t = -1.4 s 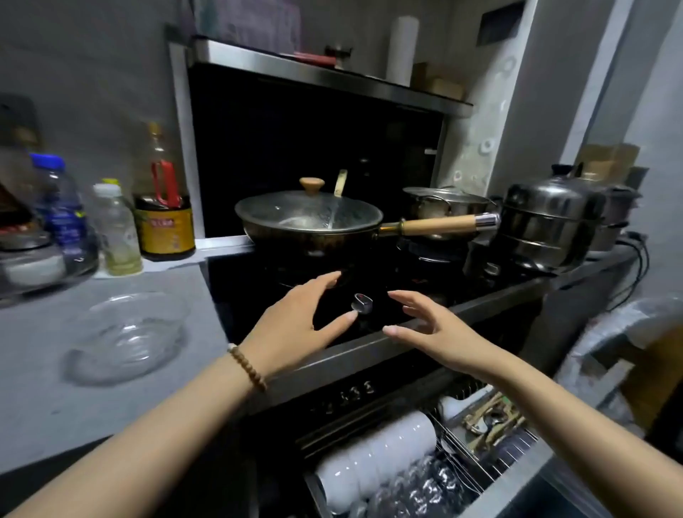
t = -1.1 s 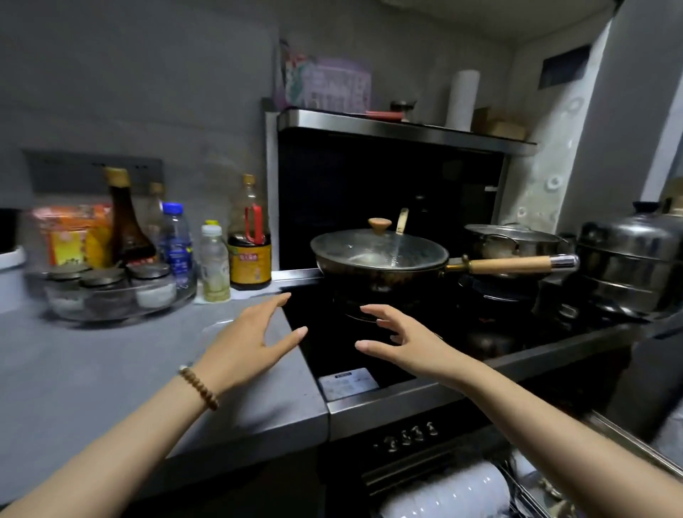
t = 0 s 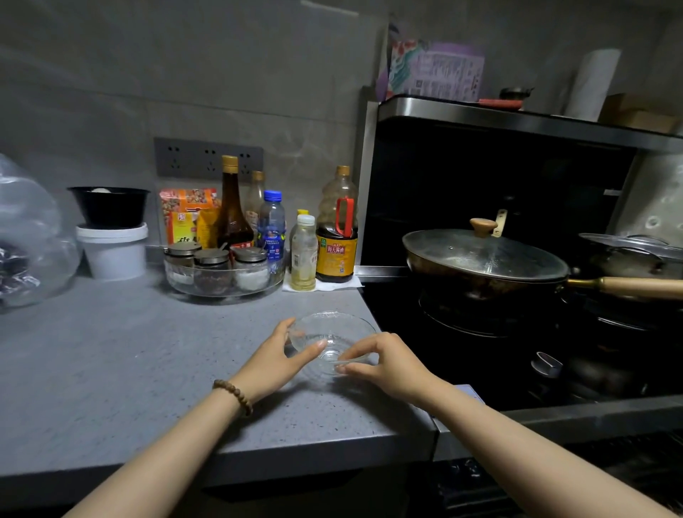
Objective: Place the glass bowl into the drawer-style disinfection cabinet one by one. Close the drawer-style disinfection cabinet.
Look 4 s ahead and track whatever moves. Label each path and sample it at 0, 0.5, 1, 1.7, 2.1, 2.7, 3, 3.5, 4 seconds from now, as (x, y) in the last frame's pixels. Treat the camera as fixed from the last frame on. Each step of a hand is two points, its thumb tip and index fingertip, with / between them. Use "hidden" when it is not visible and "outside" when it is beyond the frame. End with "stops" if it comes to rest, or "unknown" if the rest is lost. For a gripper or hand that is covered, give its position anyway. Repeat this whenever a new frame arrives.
clear glass bowl: (332, 343) (397, 326) (667, 416) outside outside outside outside outside outside
left hand: (325, 343)/(297, 315) (389, 312)/(360, 277) (676, 399)/(598, 366) outside/(663, 513) outside outside outside outside outside/(635, 508)
right hand: (334, 370)/(334, 366) (416, 328)/(406, 333) outside/(675, 425) outside outside outside outside outside outside

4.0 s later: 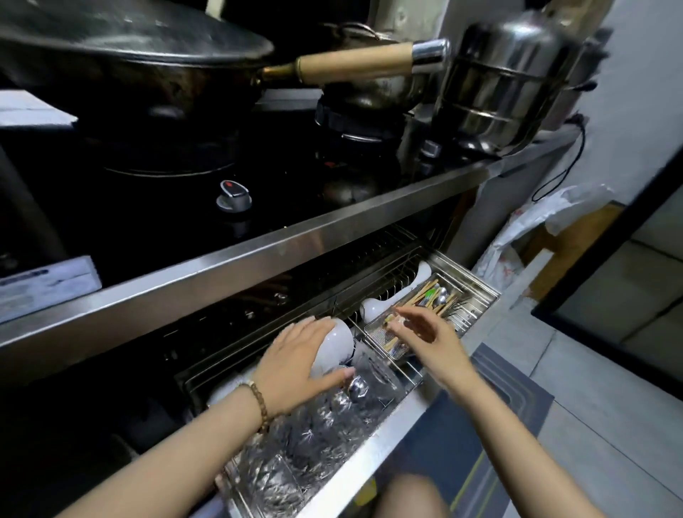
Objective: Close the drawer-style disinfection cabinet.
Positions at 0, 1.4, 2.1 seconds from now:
disinfection cabinet drawer with wire rack: (350, 376) (314, 344) (301, 326)
left hand: (352, 369)/(337, 314) (241, 327)/(221, 240) (241, 325)/(220, 238)
right hand: (391, 327)/(392, 312) (294, 348)/(348, 298) (286, 325)/(317, 282)

